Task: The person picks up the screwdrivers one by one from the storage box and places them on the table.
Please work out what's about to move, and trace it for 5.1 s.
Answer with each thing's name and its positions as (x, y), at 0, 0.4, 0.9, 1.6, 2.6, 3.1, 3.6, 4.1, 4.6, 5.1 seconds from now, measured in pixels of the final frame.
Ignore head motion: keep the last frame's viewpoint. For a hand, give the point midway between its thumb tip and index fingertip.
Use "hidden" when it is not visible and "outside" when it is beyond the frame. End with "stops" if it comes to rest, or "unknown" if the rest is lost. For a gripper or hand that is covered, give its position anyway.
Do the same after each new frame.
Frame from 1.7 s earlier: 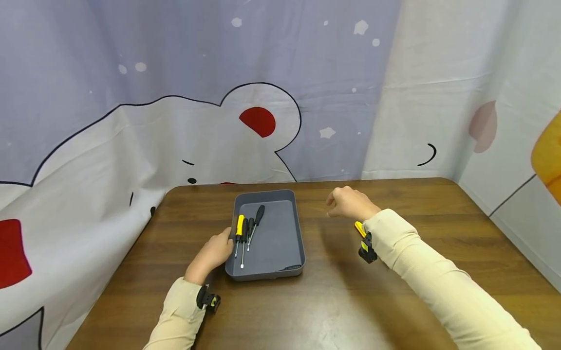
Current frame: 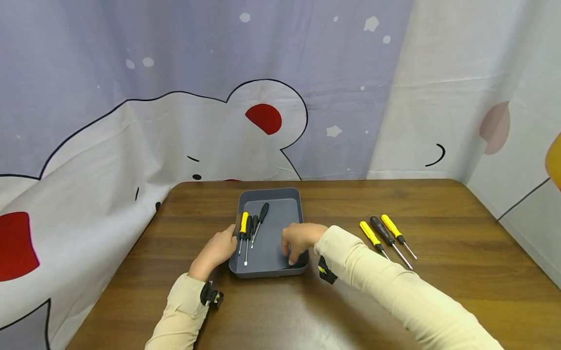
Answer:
black-handled screwdriver: (295, 265) (294, 266) (292, 267) (292, 266) (285, 257) (294, 247) (317, 236) (348, 228) (375, 220) (398, 224)
right hand: (289, 259) (293, 263) (297, 263) (296, 263) (300, 254) (309, 247) (334, 238) (362, 231) (390, 228) (410, 230)

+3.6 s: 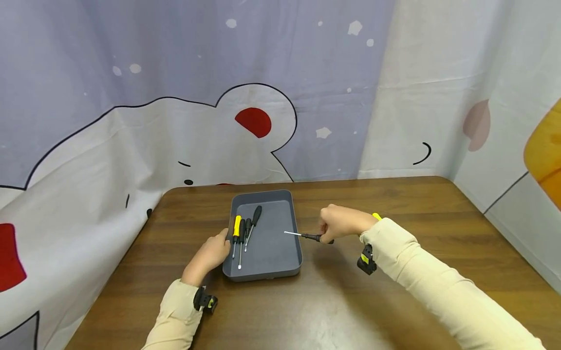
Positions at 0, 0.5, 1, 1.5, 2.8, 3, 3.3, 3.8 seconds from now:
black-handled screwdriver: (309, 236) (339, 227) (366, 218) (388, 222) (398, 231) (397, 231) (398, 237) (398, 237)
right hand: (326, 238) (353, 229) (380, 226) (400, 227) (410, 235) (405, 239) (399, 232) (374, 214)

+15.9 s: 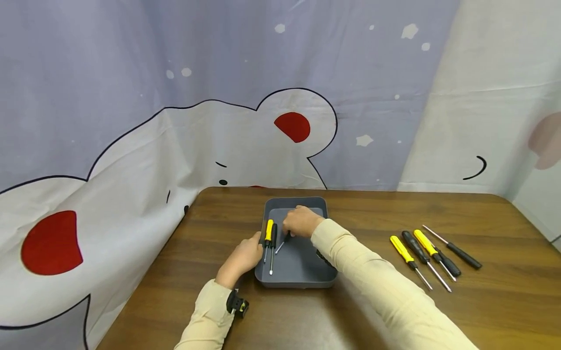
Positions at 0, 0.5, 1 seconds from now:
small black-handled screwdriver: (286, 240) (289, 230) (312, 216)
right hand: (289, 234) (297, 226) (320, 215)

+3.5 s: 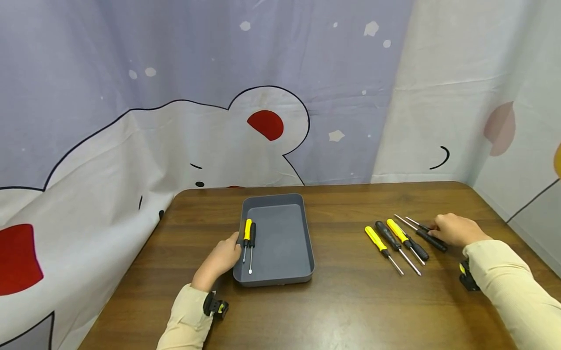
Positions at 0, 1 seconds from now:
right hand: (427, 234) (412, 214)

